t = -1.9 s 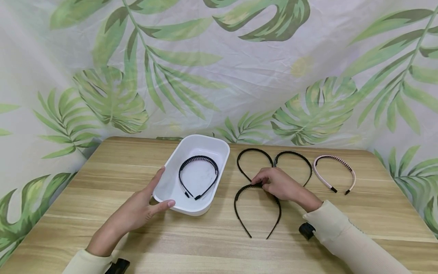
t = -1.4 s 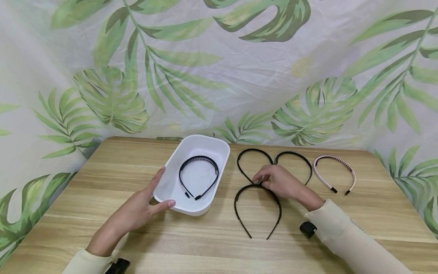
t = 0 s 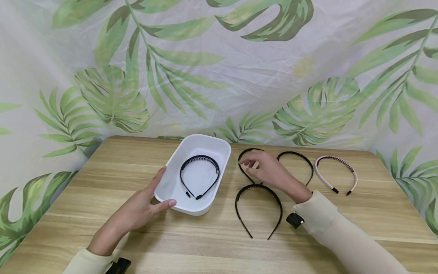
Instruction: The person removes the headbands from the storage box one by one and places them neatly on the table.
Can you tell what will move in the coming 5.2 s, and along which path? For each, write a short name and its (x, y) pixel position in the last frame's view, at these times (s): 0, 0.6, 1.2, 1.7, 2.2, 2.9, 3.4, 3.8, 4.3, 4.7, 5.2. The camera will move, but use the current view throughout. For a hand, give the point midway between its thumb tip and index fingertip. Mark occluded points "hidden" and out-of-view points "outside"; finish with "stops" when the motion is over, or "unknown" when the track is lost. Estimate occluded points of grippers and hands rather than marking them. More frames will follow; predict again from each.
right hand: (235, 165) (228, 161) (216, 156) (202, 154) (197, 150) (196, 148) (196, 149) (195, 152) stops

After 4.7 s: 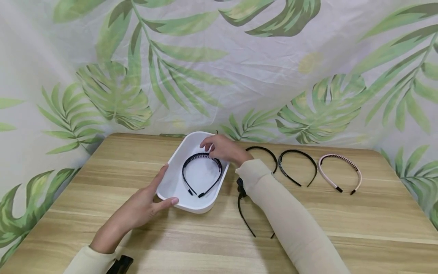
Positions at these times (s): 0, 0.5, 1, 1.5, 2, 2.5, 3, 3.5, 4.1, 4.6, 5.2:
black toothed headband: (202, 172) (202, 172) (202, 172) (202, 172) (202, 170) (202, 170) (202, 170) (202, 169) (201, 167) (200, 162) (203, 161)
right hand: (198, 151) (198, 152) (200, 152) (200, 152) (200, 152) (198, 152) (197, 151) (198, 150) (197, 147) (197, 143) (200, 140)

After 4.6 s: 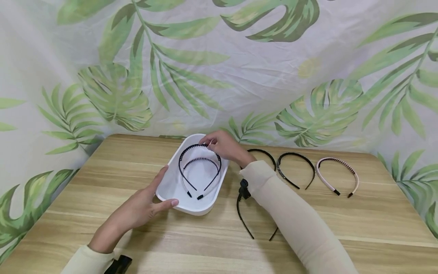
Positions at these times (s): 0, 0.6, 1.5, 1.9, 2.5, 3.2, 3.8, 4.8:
black toothed headband: (200, 164) (203, 163) (240, 172) (262, 182) (283, 191) (302, 203) (309, 210) (309, 214)
right hand: (197, 145) (200, 142) (234, 149) (254, 157) (274, 166) (291, 179) (297, 184) (299, 190)

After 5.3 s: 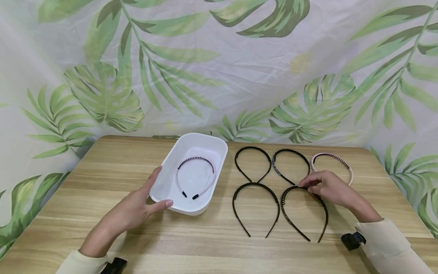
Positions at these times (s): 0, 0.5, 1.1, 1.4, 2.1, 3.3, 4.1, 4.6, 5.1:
right hand: (293, 187) (293, 187) (293, 184) (289, 180) (276, 171) (237, 161) (207, 154) (197, 155) (193, 153)

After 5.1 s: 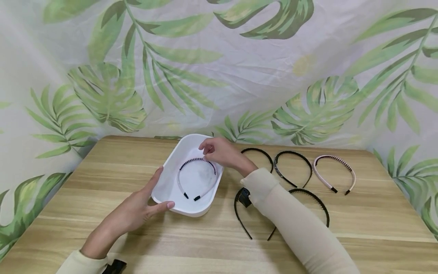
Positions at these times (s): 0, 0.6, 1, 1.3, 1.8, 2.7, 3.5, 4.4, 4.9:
pink headband with black teeth: (197, 177) (197, 177) (197, 177) (197, 177) (197, 177) (197, 177) (198, 175) (195, 168) (196, 167)

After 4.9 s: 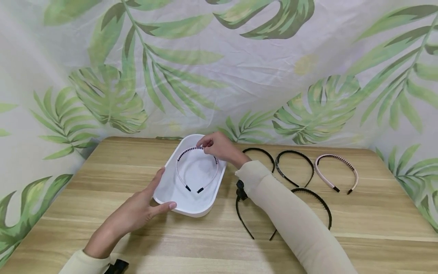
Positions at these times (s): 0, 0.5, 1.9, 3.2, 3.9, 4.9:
pink headband with black teeth: (197, 168) (201, 160) (261, 172) (330, 203) (351, 214) (356, 218)
right hand: (194, 148) (198, 141) (255, 149) (316, 176) (333, 186) (337, 192)

